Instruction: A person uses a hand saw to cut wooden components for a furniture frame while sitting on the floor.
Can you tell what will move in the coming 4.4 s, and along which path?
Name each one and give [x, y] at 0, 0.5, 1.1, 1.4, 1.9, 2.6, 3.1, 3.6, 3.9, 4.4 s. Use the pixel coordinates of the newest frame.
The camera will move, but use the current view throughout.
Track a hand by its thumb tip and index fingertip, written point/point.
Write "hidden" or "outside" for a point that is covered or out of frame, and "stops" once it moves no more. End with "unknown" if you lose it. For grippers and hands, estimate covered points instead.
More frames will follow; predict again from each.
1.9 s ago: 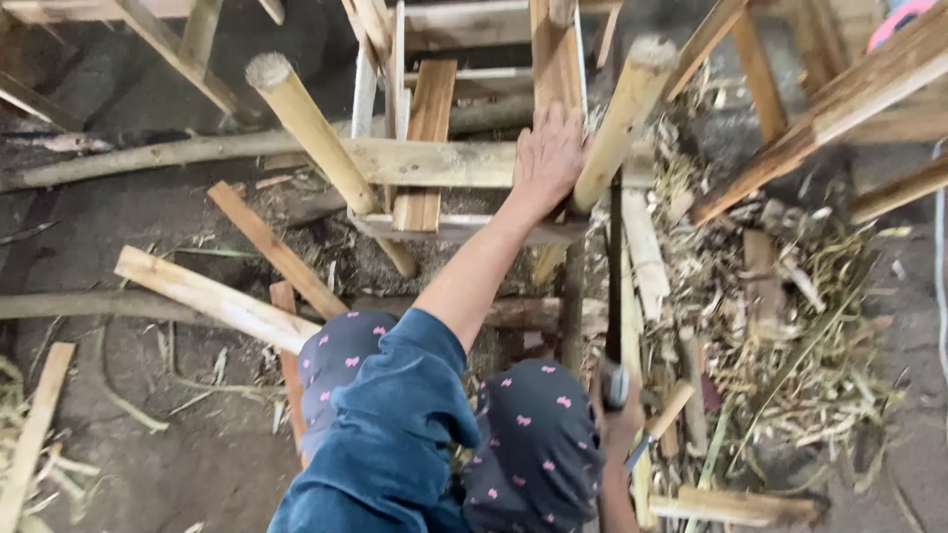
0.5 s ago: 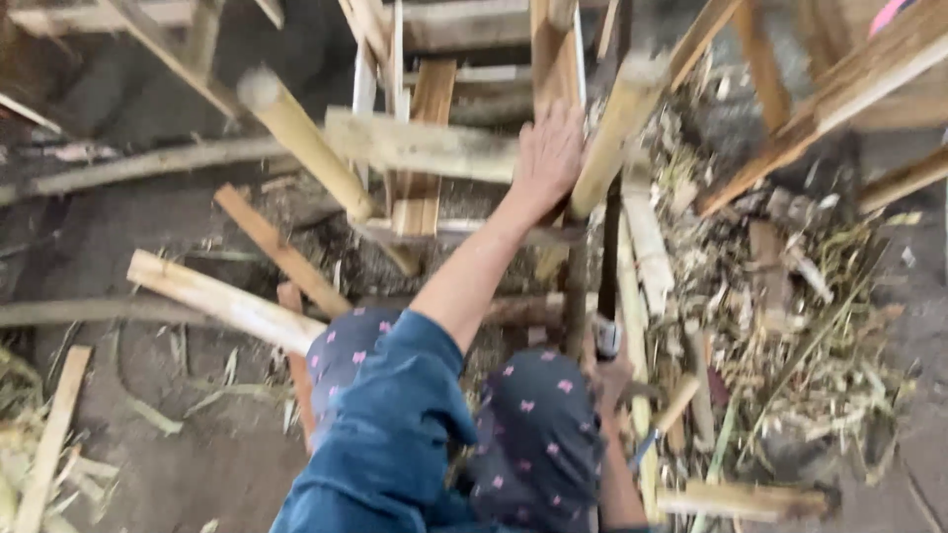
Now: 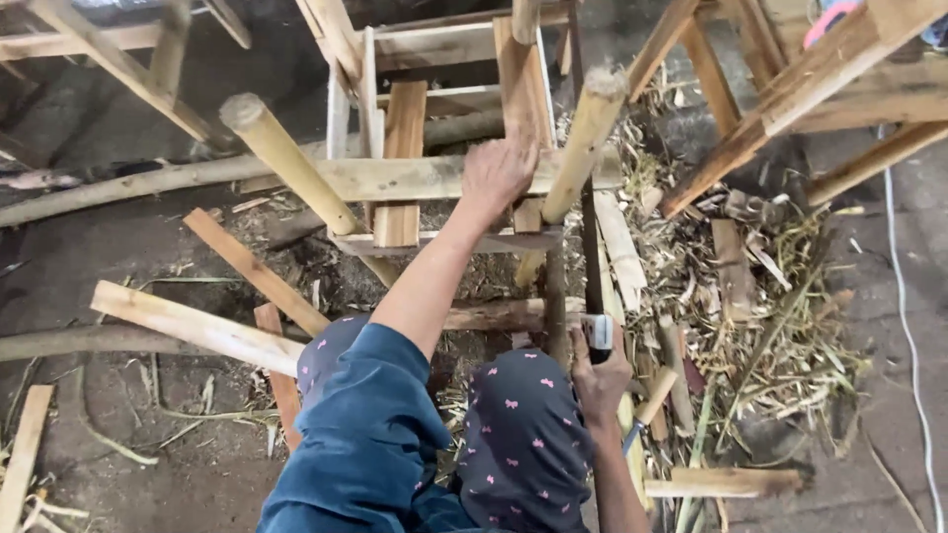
hand saw with black and white handle: [592, 252] [584, 255] [598, 276] [605, 302] [592, 247] [604, 234] [615, 235] [612, 274] [613, 287] [604, 259]
left hand: [539, 147]/[517, 122] [552, 145]/[549, 134] [548, 137]/[545, 120] [551, 137]/[542, 133] [559, 149]/[546, 147] [523, 134]/[514, 129] [554, 149]/[551, 136] [555, 141]/[547, 134] stops
right hand: [568, 329]/[595, 317] [562, 343]/[604, 304] [594, 374]/[621, 321] [598, 414]/[633, 368] [571, 320]/[602, 270] [603, 310]/[621, 258] [610, 316]/[648, 262] [609, 368]/[643, 327] [607, 387]/[640, 347] [596, 353]/[624, 308]

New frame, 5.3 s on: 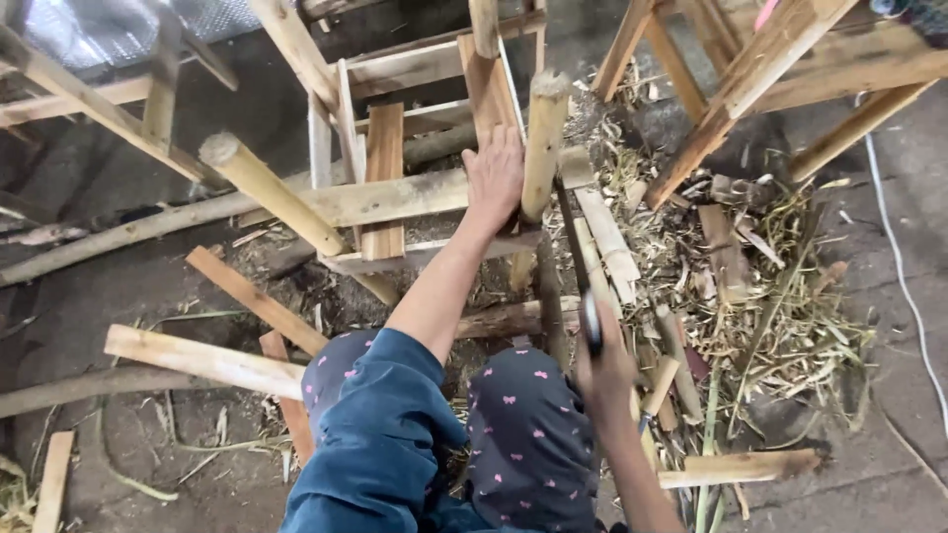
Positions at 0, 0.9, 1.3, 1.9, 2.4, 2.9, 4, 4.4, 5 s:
hand saw with black and white handle: [575, 249] [567, 230] [587, 289] [595, 283] [570, 228] [568, 223] [576, 303] [582, 308] [559, 210]
pale flat wooden plank: [441, 190] [438, 192] [443, 186] [446, 188] [462, 189] [453, 195] [437, 191] stops
left hand: [524, 147]/[516, 145] [522, 149]/[510, 145] [533, 147]/[508, 141] [532, 142]/[518, 143] [533, 152]/[521, 155] [518, 153]/[502, 150] [486, 147]/[477, 152] [491, 149]/[477, 132] [503, 147]/[501, 157]
right hand: [572, 330]/[593, 304] [569, 300]/[585, 260] [589, 393]/[616, 357] [594, 384]/[613, 350] [563, 302]/[578, 253] [566, 286]/[582, 239] [585, 415]/[605, 379] [590, 428]/[615, 397] [558, 277]/[577, 236]

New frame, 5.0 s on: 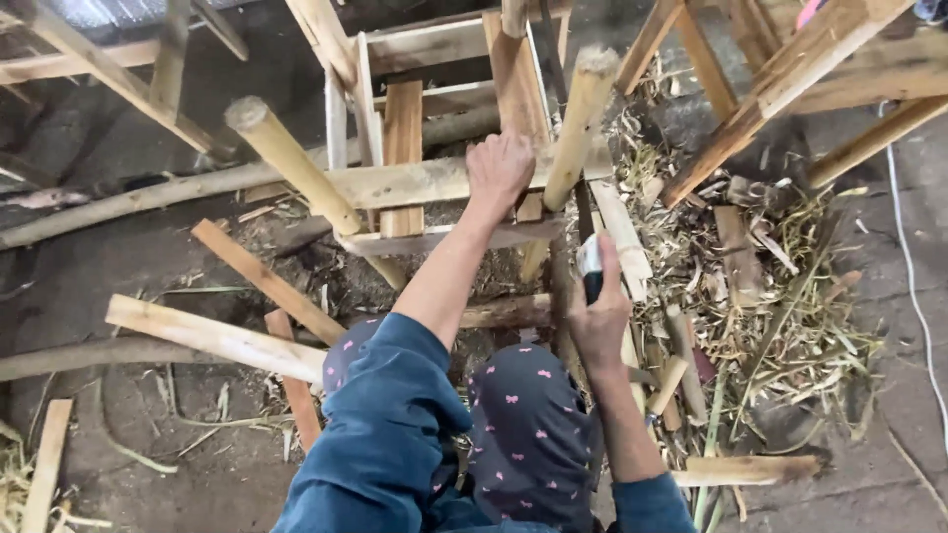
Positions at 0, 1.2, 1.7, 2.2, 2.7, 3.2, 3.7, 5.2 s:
hand saw with black and white handle: [582, 207] [589, 246] [581, 218] [579, 203] [577, 207] [585, 226] [594, 273] [665, 286]
pale flat wooden plank: [459, 178] [462, 183] [459, 183] [458, 178] [455, 176] [461, 168] [454, 177] [501, 139]
left hand: [527, 139]/[523, 150] [515, 150]/[510, 159] [521, 149]/[514, 144] [517, 144]/[512, 141] [513, 138]/[503, 105] [516, 130]/[508, 140] [510, 131]/[504, 117] [541, 172]/[529, 135]
right hand: [575, 276]/[599, 235] [587, 349]/[614, 312] [572, 294]/[594, 262] [571, 272]/[597, 230] [579, 284]/[599, 240] [578, 323]/[609, 281] [598, 406]/[627, 372] [657, 378]/[703, 321]

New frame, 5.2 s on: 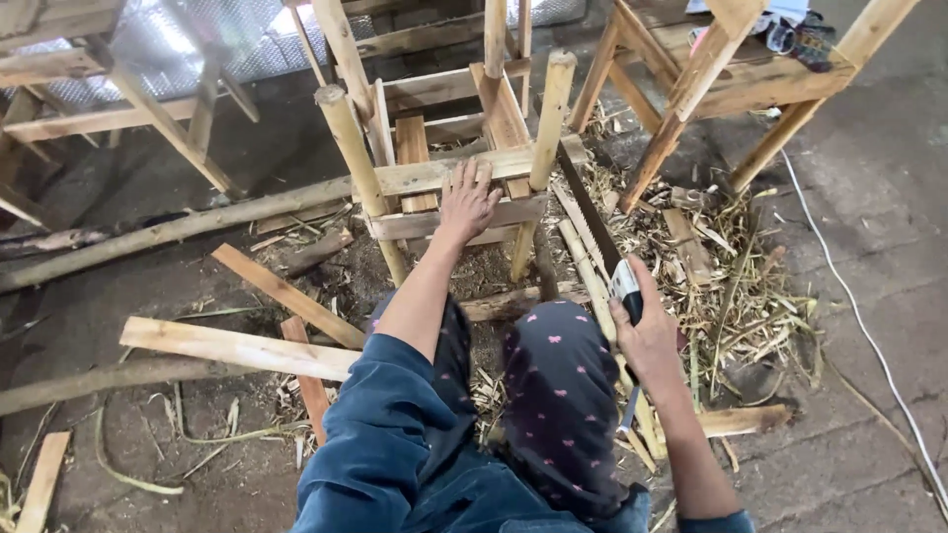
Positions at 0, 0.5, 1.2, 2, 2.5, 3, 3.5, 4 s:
hand saw with black and white handle: [597, 230] [614, 224] [594, 250] [577, 261] [556, 195] [553, 191] [555, 191] [560, 223]
pale flat wooden plank: [468, 170] [467, 174] [461, 182] [453, 202] [448, 199] [446, 192] [455, 202] [450, 199]
left hand: [501, 191]/[488, 168] [505, 184]/[488, 180] [499, 166]/[486, 174] [489, 173]/[475, 153] [494, 161]/[483, 163] [484, 154]/[483, 169] [521, 171]/[515, 163] [514, 163]/[499, 167]
right hand: [603, 294]/[627, 252] [643, 294]/[660, 247] [611, 315]/[625, 276] [588, 350]/[608, 308] [557, 256]/[568, 220] [563, 261]/[572, 205] [565, 257]/[577, 211] [569, 299]/[577, 257]

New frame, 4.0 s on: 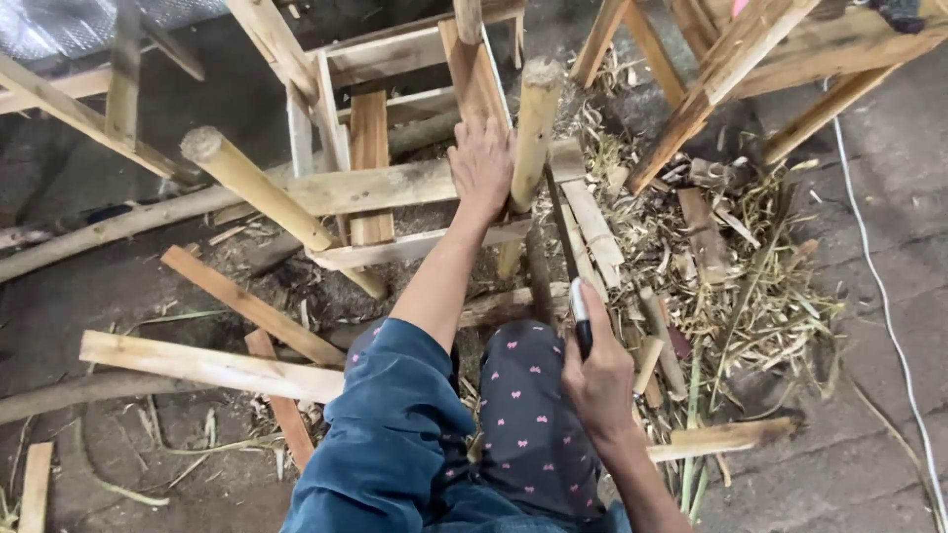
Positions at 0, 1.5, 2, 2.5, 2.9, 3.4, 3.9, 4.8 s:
hand saw with black and white handle: [564, 237] [550, 196] [552, 206] [553, 200] [553, 197] [561, 247] [565, 261] [562, 244]
left hand: [514, 132]/[496, 136] [504, 131]/[494, 140] [497, 146]/[473, 146] [485, 139]/[474, 149] [504, 143]/[474, 142] [508, 144]/[470, 151] [511, 147]/[461, 113] [508, 142]/[476, 145]
right hand: [570, 335]/[583, 288] [551, 281]/[573, 230] [562, 281]/[578, 230] [556, 279]/[582, 238] [554, 282]/[580, 240] [571, 349]/[590, 317] [575, 367]/[599, 327] [589, 361]/[597, 293]

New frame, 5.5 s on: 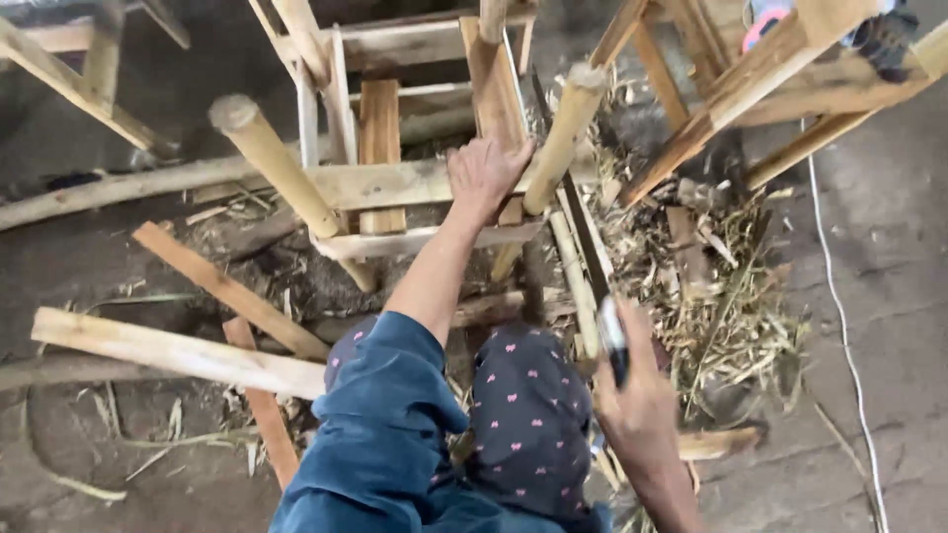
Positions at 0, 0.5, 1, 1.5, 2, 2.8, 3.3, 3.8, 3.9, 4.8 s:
hand saw with black and white handle: [587, 244] [615, 289] [581, 219] [578, 213] [576, 216] [596, 254] [580, 202] [584, 203] [583, 207] [580, 214]
left hand: [530, 140]/[491, 161] [527, 138]/[495, 129] [549, 147]/[510, 148] [546, 153]/[517, 141] [546, 153]/[518, 142] [532, 140]/[492, 107] [538, 141]/[504, 132] [549, 146]/[535, 135] [547, 148]/[535, 137] [536, 148]/[530, 134]
right hand: [603, 363]/[623, 299] [634, 419]/[651, 354] [597, 316]/[609, 252] [582, 312]/[602, 253] [573, 311]/[595, 264] [608, 379]/[637, 322] [592, 299]/[608, 243] [590, 291]/[618, 245] [578, 294]/[610, 245] [577, 294]/[603, 254]

